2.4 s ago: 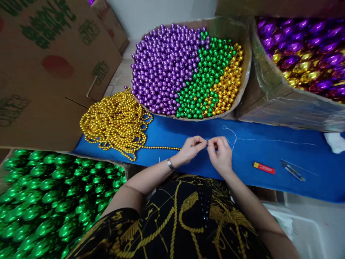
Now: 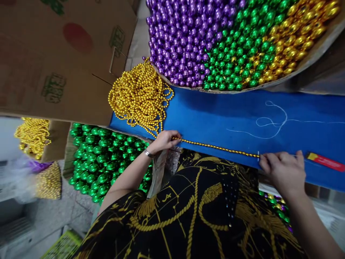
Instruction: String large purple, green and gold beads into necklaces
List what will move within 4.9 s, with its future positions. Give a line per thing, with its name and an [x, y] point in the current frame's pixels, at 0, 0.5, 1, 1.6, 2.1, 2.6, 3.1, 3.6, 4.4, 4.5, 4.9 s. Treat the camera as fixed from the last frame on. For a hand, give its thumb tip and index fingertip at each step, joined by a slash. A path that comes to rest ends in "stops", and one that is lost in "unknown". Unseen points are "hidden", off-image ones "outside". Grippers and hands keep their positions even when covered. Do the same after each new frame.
small gold bead strand: [218, 148] [227, 133] [167, 110] [162, 136] [164, 114] [162, 116] [171, 129] stops
white thread: hidden hidden [232, 120] [229, 120] [215, 113] [219, 119] [267, 133] [289, 140] [275, 136] [278, 138] [272, 147]
left hand: [180, 140]/[180, 140] [183, 130]/[183, 129] [196, 117]/[190, 120] [186, 113]/[182, 114] [184, 127]/[180, 130] [174, 133]/[173, 134] [225, 132]/[228, 125] [241, 140]/[233, 144] [230, 135]/[228, 137] [231, 135]/[229, 138] [235, 142]/[228, 146]
right hand: [261, 156]/[264, 159] [278, 139]/[282, 140] [222, 121]/[219, 122] outside outside [252, 117]/[245, 116] [244, 137]/[237, 133] [246, 143]/[240, 138] [265, 143]/[259, 137] [250, 142]/[246, 135] [240, 145]/[239, 145]

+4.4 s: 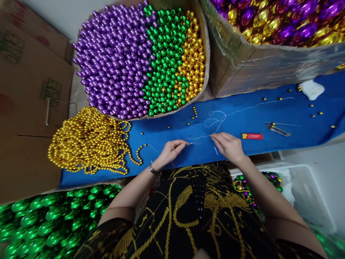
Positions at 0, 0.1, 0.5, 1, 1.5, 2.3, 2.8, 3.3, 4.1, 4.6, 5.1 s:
white thread: [195, 141] [195, 142] [194, 150] [215, 144] [232, 143] [228, 140] [165, 158] stops
metal thread snips: [279, 130] [279, 130] [279, 130] [279, 130] [277, 128] [227, 138] stops
left hand: [186, 144]/[189, 145] [188, 144]/[190, 145] [192, 149]/[191, 153] [199, 145]/[198, 148] [206, 140]/[205, 144] [212, 137]/[212, 140] [169, 137]/[170, 134] [143, 122]/[144, 120] [146, 122]/[148, 119] [141, 140]/[142, 139] [171, 134]/[173, 129]
right hand: [213, 140]/[209, 137] [203, 144]/[200, 139] [197, 149]/[199, 149] [213, 146]/[212, 142] [279, 132]/[276, 130] [226, 142]/[226, 137] [204, 134]/[201, 128] [171, 129]/[168, 129] [191, 122]/[185, 122] [188, 112]/[189, 110] [189, 114]/[187, 114]

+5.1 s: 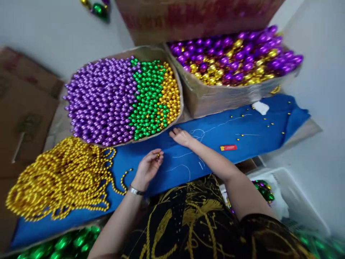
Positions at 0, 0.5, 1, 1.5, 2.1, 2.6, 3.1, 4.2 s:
handful of loose gold beads: [158, 156] [181, 148] [202, 141] hidden hidden [193, 145] [220, 142] [226, 127]
left hand: [158, 155]/[159, 151] [179, 139]/[182, 136] [198, 135]/[202, 136] [188, 141]/[187, 140] [179, 141]/[178, 141] [195, 138]/[198, 140] [221, 134]/[225, 135] [226, 122]/[232, 123]
right hand: [173, 135]/[172, 134] [177, 141]/[176, 140] [238, 129]/[235, 129] [233, 136]/[232, 137] [232, 141]/[229, 140] [231, 155]/[225, 153] [230, 132]/[226, 130] [252, 111]/[249, 111]

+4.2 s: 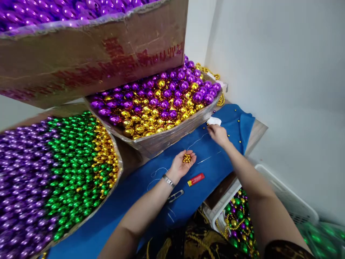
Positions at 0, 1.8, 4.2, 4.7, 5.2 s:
handful of loose gold beads: [187, 158] [195, 151] [189, 156] [188, 161] hidden
left hand: [186, 152]/[190, 153] [193, 145]/[196, 145] [190, 151]/[195, 152] [186, 151]/[188, 154] unknown

